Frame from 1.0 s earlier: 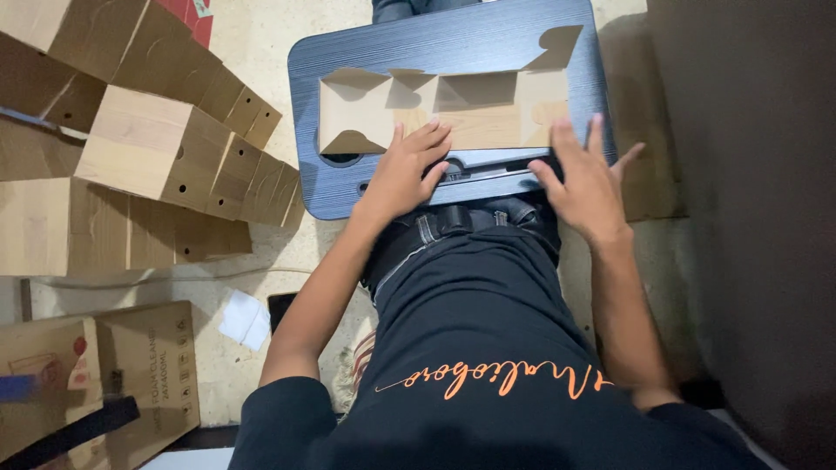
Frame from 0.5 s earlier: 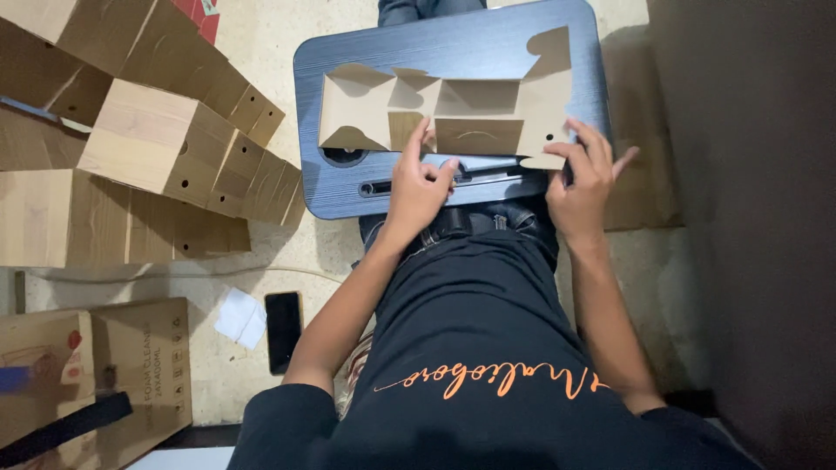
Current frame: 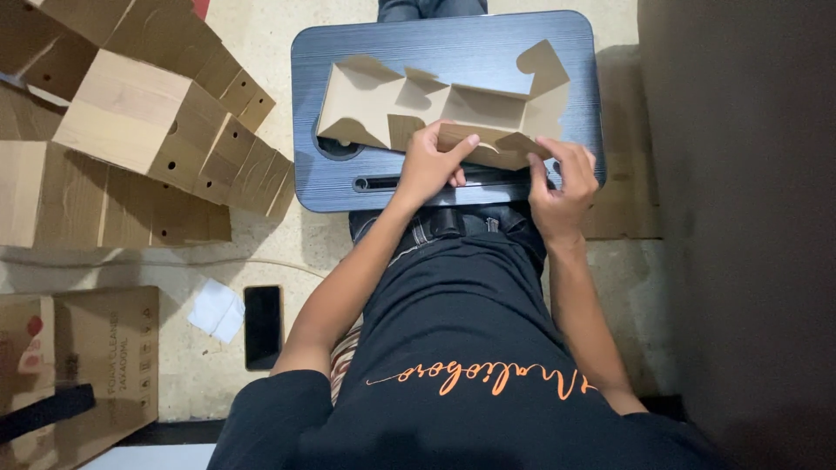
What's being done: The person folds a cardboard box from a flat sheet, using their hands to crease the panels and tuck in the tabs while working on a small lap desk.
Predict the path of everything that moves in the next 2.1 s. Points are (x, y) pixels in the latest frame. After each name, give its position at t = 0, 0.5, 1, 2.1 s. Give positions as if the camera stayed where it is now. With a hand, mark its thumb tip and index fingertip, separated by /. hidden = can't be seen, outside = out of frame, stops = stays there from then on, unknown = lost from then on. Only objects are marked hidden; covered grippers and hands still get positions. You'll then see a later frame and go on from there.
brown die-cut cardboard box blank: (444, 115) (438, 111) (470, 109) (476, 115)
left hand: (476, 139)/(471, 139) (477, 143)/(479, 144) (437, 153)/(415, 103) (466, 173)/(477, 145)
right hand: (533, 151)/(536, 137) (515, 146)/(512, 135) (543, 142)/(544, 135) (494, 173)/(491, 169)

